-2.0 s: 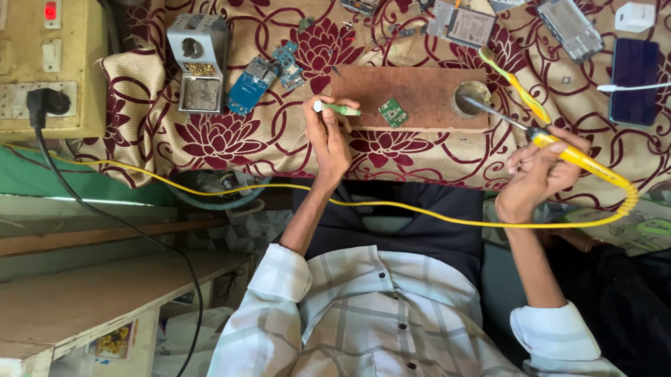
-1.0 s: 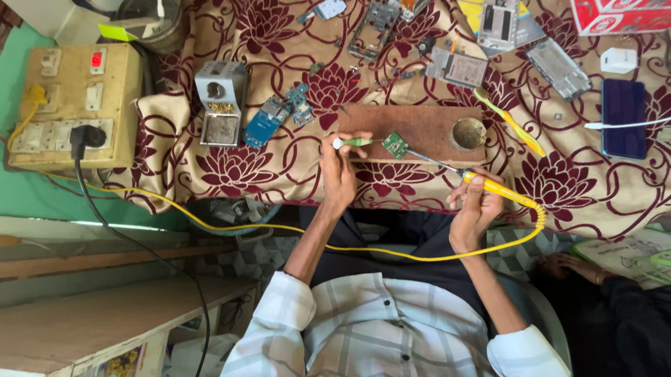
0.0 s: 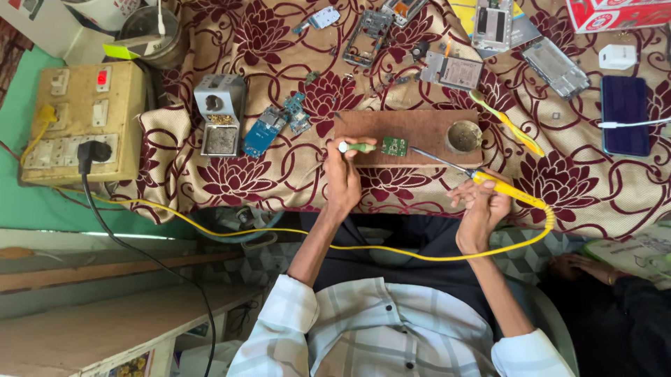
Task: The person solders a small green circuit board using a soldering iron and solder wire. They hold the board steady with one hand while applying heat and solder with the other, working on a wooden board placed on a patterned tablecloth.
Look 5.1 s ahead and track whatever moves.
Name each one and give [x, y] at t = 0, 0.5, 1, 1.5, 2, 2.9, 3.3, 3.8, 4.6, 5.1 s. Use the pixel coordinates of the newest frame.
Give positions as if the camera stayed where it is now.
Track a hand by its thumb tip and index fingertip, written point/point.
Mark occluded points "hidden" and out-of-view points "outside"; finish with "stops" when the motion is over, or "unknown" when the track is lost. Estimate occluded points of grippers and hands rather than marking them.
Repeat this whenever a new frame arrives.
yellow soldering iron: [482, 178] [479, 178] [477, 170] [479, 161] [474, 171] [471, 173] [469, 175] [466, 177] [472, 171] [473, 175]
green screwdriver with white cap: [360, 148] [367, 154] [368, 158] [367, 157] [367, 169] stops
left hand: [350, 148]/[357, 145] [358, 156]/[362, 151] [358, 159]/[361, 154] [354, 167]/[357, 158] [354, 173]/[357, 163] stops
right hand: [488, 184]/[482, 175] [485, 180]/[478, 172] [487, 169]/[474, 164] [489, 157]/[479, 156] [485, 161]/[478, 166] [476, 164]/[477, 173] [474, 168]/[476, 176] [472, 167]/[474, 175] [479, 167]/[476, 170] [480, 169]/[477, 173]

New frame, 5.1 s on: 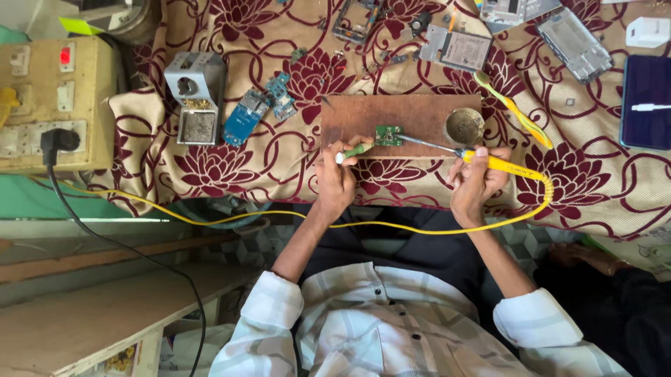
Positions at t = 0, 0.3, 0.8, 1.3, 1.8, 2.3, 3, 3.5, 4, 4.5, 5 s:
yellow soldering iron: [474, 157] [473, 154] [473, 159] [468, 162] [456, 139] [440, 115] [465, 116] [583, 153] [542, 143] [557, 149] [542, 153]
right hand: [482, 150]/[478, 155] [482, 150]/[478, 154] [478, 150]/[479, 158] [471, 153]/[475, 163] [452, 126]/[463, 140] [421, 104]/[442, 123] [466, 100]/[472, 120] [604, 142]/[598, 154] [553, 130]/[552, 147] [568, 137]/[571, 152] [557, 155]/[546, 154]

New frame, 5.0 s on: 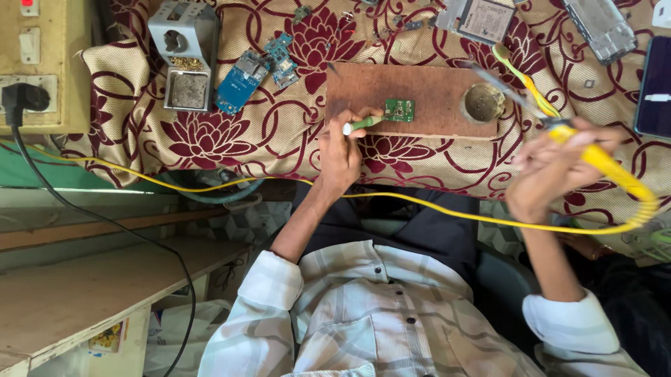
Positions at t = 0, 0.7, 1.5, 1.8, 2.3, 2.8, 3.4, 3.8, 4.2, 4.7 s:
yellow soldering iron: [568, 137] [495, 141] [488, 141] [485, 141] [471, 102] [469, 54] [468, 69] [467, 70] [489, 83] [496, 95]
left hand: [352, 125]/[355, 117] [354, 124]/[357, 116] [349, 130]/[356, 118] [353, 126]/[356, 117] [354, 124]/[357, 114] [353, 124]/[359, 110] [357, 125]/[363, 113] [357, 129]/[366, 111] [354, 124]/[362, 110] [348, 119]/[352, 103]
right hand: [586, 140]/[571, 139] [505, 137]/[496, 131] [496, 134]/[494, 141] [489, 130]/[491, 141] [466, 87]/[482, 113] [459, 59]/[475, 58] [449, 65]/[471, 74] [448, 71]/[465, 70] [465, 77]/[481, 89] [482, 79]/[498, 99]

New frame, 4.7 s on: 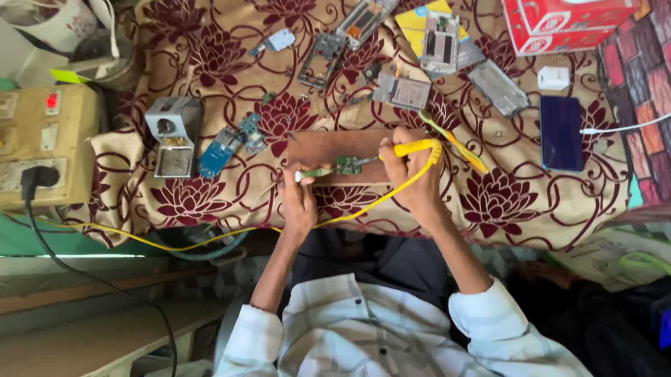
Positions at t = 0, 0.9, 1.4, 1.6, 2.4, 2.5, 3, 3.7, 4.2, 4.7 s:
yellow soldering iron: [399, 151] [395, 156] [488, 199] [511, 199] [476, 199] [484, 202] [476, 192] [469, 189] [429, 193] [418, 192]
left hand: [303, 176]/[304, 163] [313, 166]/[315, 158] [309, 163]/[307, 159] stops
right hand: [385, 140]/[402, 153] [388, 153]/[396, 167] [488, 206]/[498, 194] [530, 200]/[519, 204] [487, 197]/[478, 203] [498, 202]/[491, 200] [484, 184]/[478, 189] [489, 184]/[471, 201] [442, 190]/[426, 184] [426, 189]/[417, 189]

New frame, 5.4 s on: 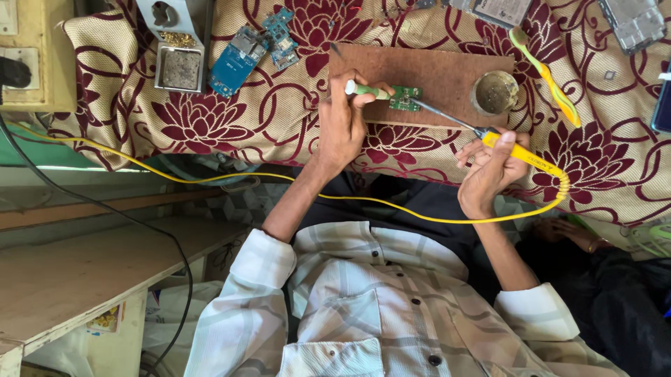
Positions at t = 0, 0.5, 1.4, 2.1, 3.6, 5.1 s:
left hand: [362, 87]/[359, 80] [365, 86]/[360, 80] [366, 86]/[366, 80] [366, 88]/[366, 80] [352, 97]/[352, 84] [365, 98]/[367, 93]

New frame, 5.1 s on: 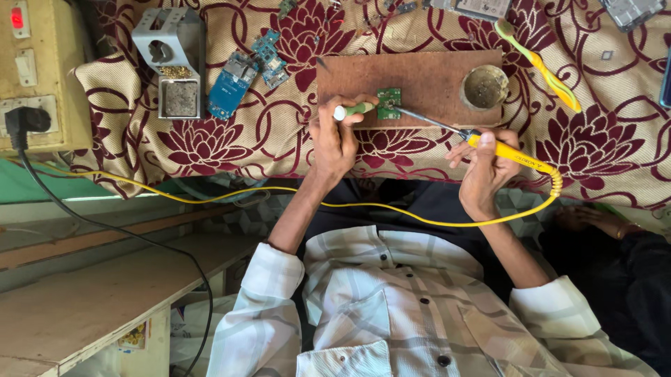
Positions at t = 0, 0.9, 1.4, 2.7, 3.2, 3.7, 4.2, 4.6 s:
yellow soldering iron: [481, 142] [466, 130] [459, 85] [457, 124] [454, 118] [581, 121] [589, 117] [589, 101]
green screwdriver with white cap: [358, 109] [355, 103] [350, 97] stops
left hand: [349, 108]/[350, 103] [346, 101]/[347, 93] [343, 98]/[342, 90] [344, 94]/[342, 84] [346, 94]/[343, 85] [346, 94]/[343, 84] [348, 96]/[346, 89] [348, 98]/[346, 89]
right hand: [489, 136]/[482, 135] [463, 114]/[476, 137] [442, 72]/[466, 102] [454, 110]/[463, 126] [449, 102]/[466, 123] [619, 126]/[599, 123] [617, 100]/[605, 122] [603, 84]/[601, 111]

